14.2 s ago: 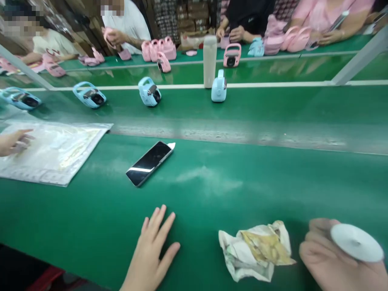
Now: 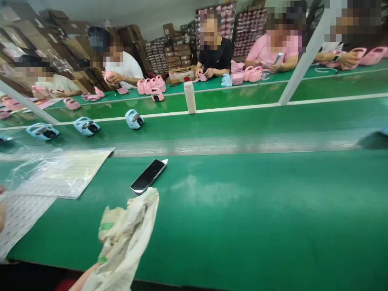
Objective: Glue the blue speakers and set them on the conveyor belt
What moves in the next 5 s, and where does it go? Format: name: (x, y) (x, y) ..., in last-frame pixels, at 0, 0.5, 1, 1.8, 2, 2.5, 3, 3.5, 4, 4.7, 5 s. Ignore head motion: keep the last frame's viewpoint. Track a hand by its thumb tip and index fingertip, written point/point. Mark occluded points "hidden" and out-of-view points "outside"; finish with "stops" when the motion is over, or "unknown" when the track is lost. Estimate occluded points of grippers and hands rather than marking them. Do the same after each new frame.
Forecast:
white glue bottle: hidden hidden hidden (255, 270) (248, 254) (170, 224) (151, 226) (141, 199) (134, 202) (134, 194) (134, 189)
crumpled stained cloth: hidden hidden hidden (240, 196) (240, 188) (200, 207) (189, 210) stops
black smartphone: (147, 176) (147, 176) (147, 176) (147, 176) (147, 176) (147, 176) (147, 176) (152, 176) (144, 175) (149, 169) (155, 169)
small white bottle cap: hidden hidden outside (258, 217) (257, 219) (259, 205) (168, 174) (165, 182) (156, 178) stops

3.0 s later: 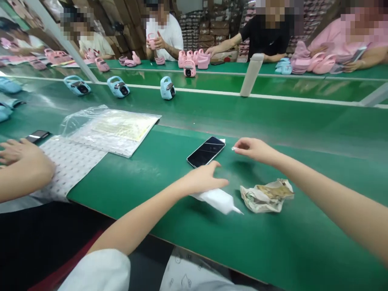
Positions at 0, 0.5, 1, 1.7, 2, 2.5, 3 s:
white glue bottle: (217, 200) (196, 169) (190, 170) (190, 162) (189, 157) (187, 150) (188, 150)
black smartphone: (206, 152) (208, 148) (202, 145) (206, 140) (212, 142) (212, 143) (215, 147)
small white bottle cap: (233, 149) (225, 157) (211, 152) (211, 151) (211, 151) (211, 151) hidden
left hand: (227, 182)/(219, 167) (206, 164)/(195, 153) (201, 160)/(187, 154) (203, 154)/(192, 142) (202, 153)/(198, 139) (200, 149)/(204, 135) (201, 152)/(209, 137)
right hand: (232, 150)/(235, 150) (224, 158)/(226, 158) (214, 154)/(213, 149) (259, 156)/(257, 153) (271, 160)/(266, 157) (249, 152)/(246, 147) (259, 151)/(256, 150)

